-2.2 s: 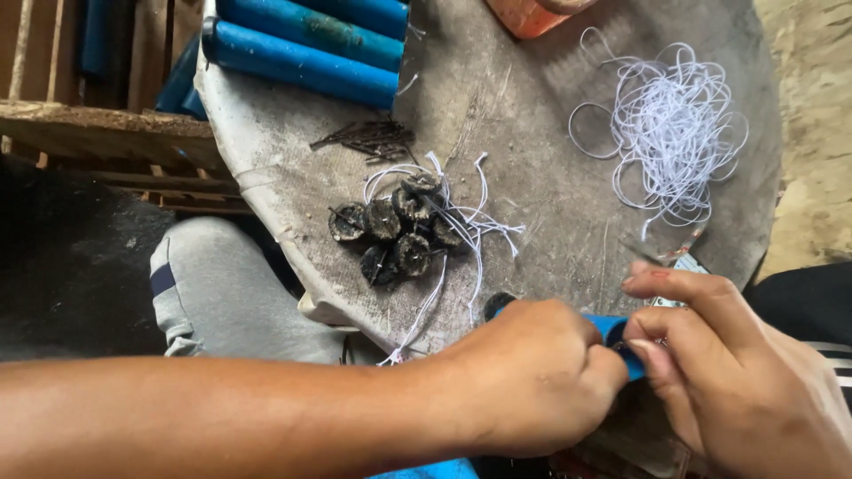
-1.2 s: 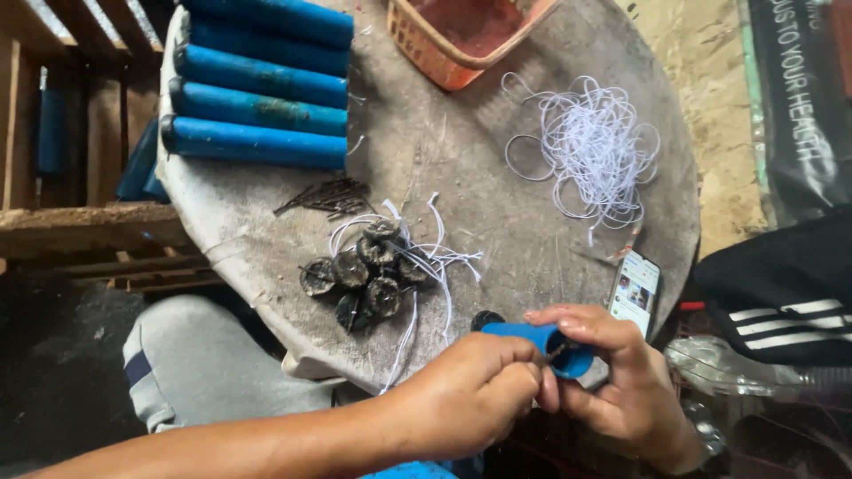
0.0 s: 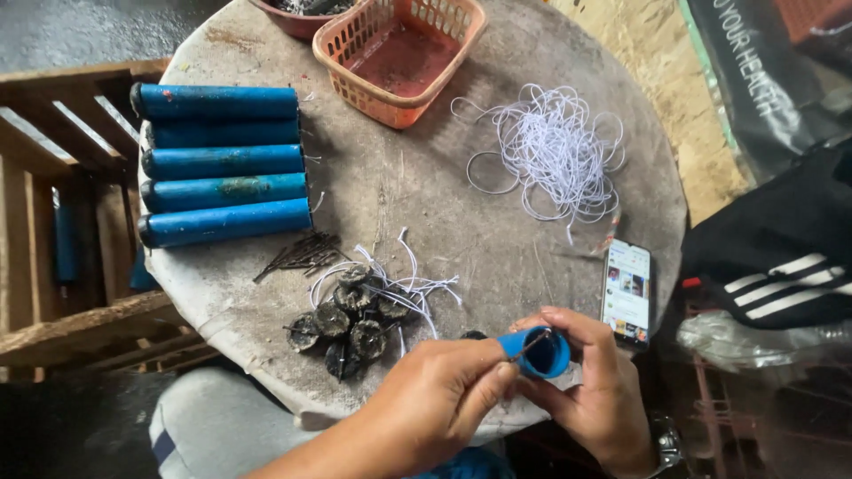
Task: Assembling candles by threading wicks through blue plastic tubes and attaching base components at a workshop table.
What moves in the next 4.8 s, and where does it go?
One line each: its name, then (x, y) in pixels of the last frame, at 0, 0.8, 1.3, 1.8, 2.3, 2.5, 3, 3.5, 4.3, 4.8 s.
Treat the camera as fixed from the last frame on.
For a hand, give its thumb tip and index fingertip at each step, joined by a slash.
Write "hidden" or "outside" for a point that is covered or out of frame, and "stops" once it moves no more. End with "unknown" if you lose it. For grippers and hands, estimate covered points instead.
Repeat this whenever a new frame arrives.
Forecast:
blue plastic tube: (527, 349) (512, 357) (510, 358) (512, 355) (511, 355) (510, 354) (514, 356) (521, 368) (515, 362) (515, 364)
black round base cap with wick: (474, 339) (479, 338) (475, 335) (477, 332) (473, 328) (471, 328) (476, 326) (484, 320) (496, 324) (496, 325)
thin rusty nail: (532, 345) (533, 366) (533, 367) (534, 368) (538, 366) (538, 366) (532, 360) (528, 369) (527, 373) (532, 378)
left hand: (515, 375)/(498, 394) (534, 421)/(521, 418) (535, 423)/(520, 423) (533, 418)/(516, 422) (542, 417)/(517, 421) (542, 415)/(515, 420) (536, 423)/(506, 386) (541, 426)/(527, 360) (520, 399)/(499, 403) (520, 413)/(486, 435)
right hand: (513, 384)/(552, 315) (518, 387)/(548, 350) (540, 389)/(548, 347) (538, 388)/(543, 361) (538, 394)/(551, 349) (540, 392)/(549, 350) (529, 407)/(558, 352) (519, 406)/(538, 363) (523, 415)/(550, 357) (518, 414)/(541, 364)

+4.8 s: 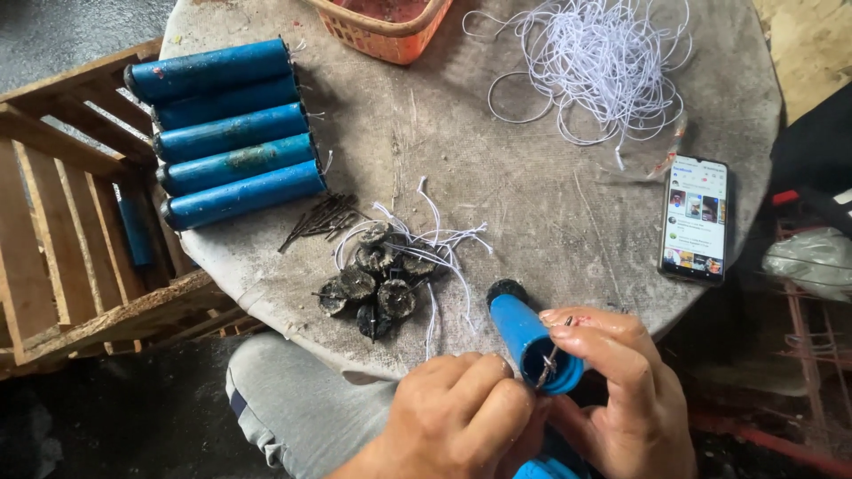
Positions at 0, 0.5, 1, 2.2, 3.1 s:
blue plastic tube: (531, 339) (530, 339) (604, 280) (528, 285) (526, 292)
black round base cap with wick: (506, 294) (509, 293) (489, 308) (427, 311) (415, 299)
thin rusty nail: (552, 355) (547, 358) hidden (626, 277) (631, 278)
left hand: (536, 399)/(500, 420) (528, 397)/(492, 424) (473, 366)/(438, 277) (449, 349)/(419, 282) (433, 330)/(425, 270)
right hand: (536, 398)/(563, 338) (514, 385)/(557, 339) (690, 271)/(668, 241) (471, 324)/(452, 291) (462, 328)/(432, 274)

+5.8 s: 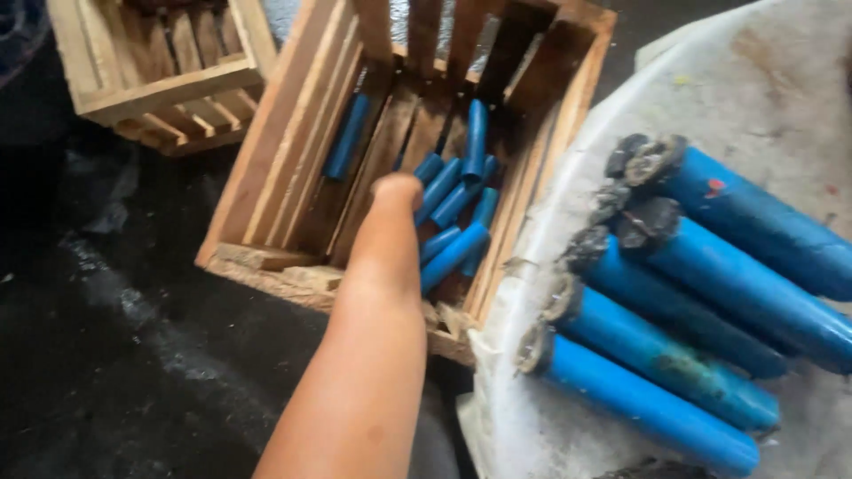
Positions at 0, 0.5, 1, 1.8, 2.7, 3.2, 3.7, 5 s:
blue plastic tube with dark stain: (423, 174) (430, 149) outside outside outside outside outside outside
left hand: (413, 204)/(412, 196) (432, 188)/(423, 164) outside outside unknown

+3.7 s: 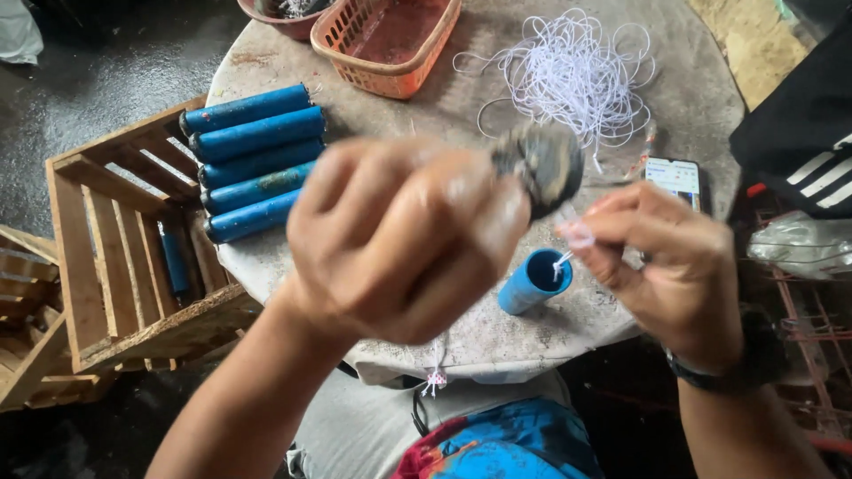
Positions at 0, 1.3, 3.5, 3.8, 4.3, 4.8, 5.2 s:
blue plastic tube with dark stain: (534, 282) (570, 226) hidden (570, 327) (494, 324) (470, 307) (480, 308)
black round base cap with wick: (538, 168) (647, 156) hidden (504, 331) (439, 328) hidden hidden
thin rusty nail: hidden hidden hidden hidden (291, 247) (425, 300) (436, 306)
left hand: (505, 204)/(510, 202) (470, 285)/(463, 249) (477, 311)/(488, 274) (272, 245)/(273, 251) (275, 257)/(280, 263) (390, 302)/(405, 302) (442, 306)/(438, 317)
right hand: (573, 251)/(565, 232) (626, 195)/(644, 170) unknown

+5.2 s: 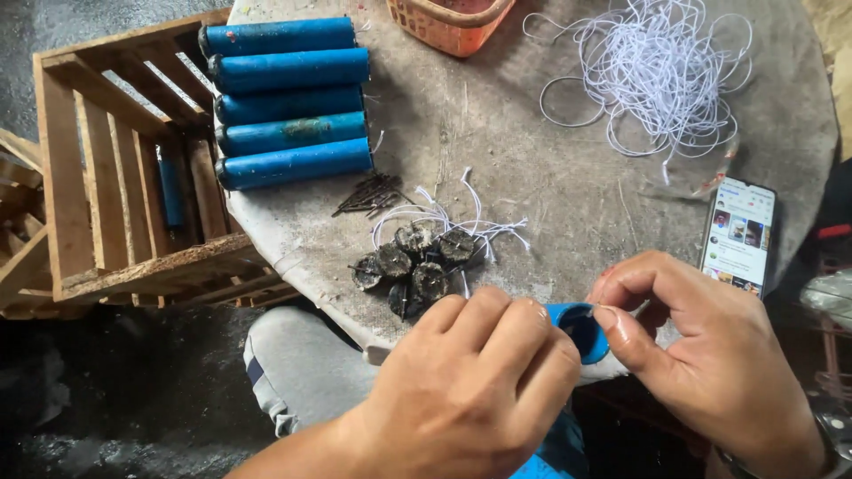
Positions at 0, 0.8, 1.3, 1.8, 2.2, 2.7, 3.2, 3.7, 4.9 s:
blue plastic tube with dark stain: (564, 331) (544, 337) (530, 333) (532, 331) (540, 326) (532, 318) (531, 316) (542, 326) (592, 333)
thin rusty nail: (545, 338) (543, 342) (541, 340) (538, 340) (544, 343) (534, 328) (532, 329) (558, 338) (611, 344)
left hand: (560, 343)/(542, 349) (528, 341)/(500, 361) (518, 367)/(516, 401) (517, 375)/(495, 403) (528, 377)/(506, 406) (526, 375)/(509, 406) (532, 381)/(540, 388) (573, 404)/(536, 338) (626, 402)/(601, 307)
right hand: (606, 311)/(609, 312) (579, 333)/(581, 335) (560, 374)/(564, 326) (547, 379)/(563, 318) (548, 376)/(568, 314) (536, 357)/(559, 288) (536, 355)/(563, 293) (548, 385)/(581, 300) (629, 333)/(628, 334)

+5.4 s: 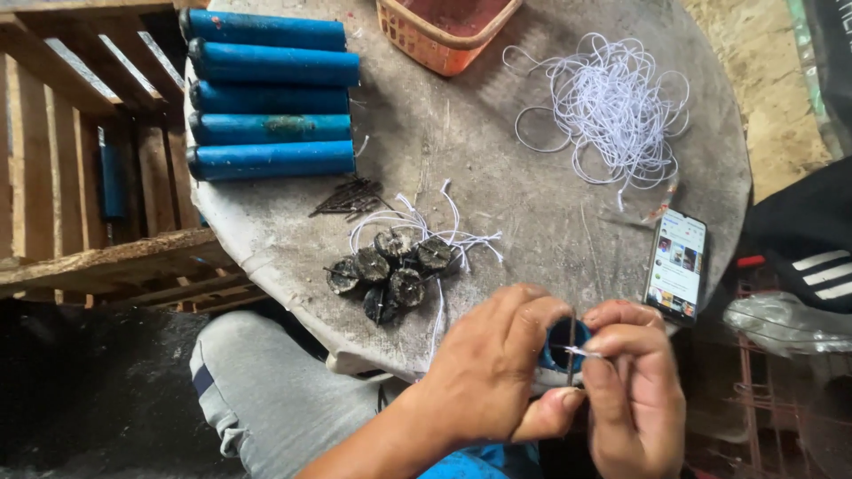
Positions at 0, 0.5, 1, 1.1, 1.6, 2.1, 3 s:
blue plastic tube with dark stain: (559, 343) (509, 334) (513, 330) (513, 328) (585, 292) (557, 287) (561, 302)
black round base cap with wick: (480, 300) (491, 281) (493, 274) (493, 274) (462, 315) (471, 320) (452, 322)
thin rusty nail: (571, 350) (540, 370) (550, 365) (550, 361) hidden hidden hidden
left hand: (578, 394)/(561, 311) (541, 411)/(487, 409) (540, 402)/(522, 404) (543, 401)/(524, 401) (477, 346)/(447, 263) (487, 356)/(464, 287) (465, 358)/(449, 285)
right hand: (595, 364)/(594, 349) (519, 383)/(547, 327) (525, 374)/(550, 324) (525, 377)/(552, 322) (674, 297)/(635, 269) (612, 286)/(585, 274) (608, 314)/(577, 286)

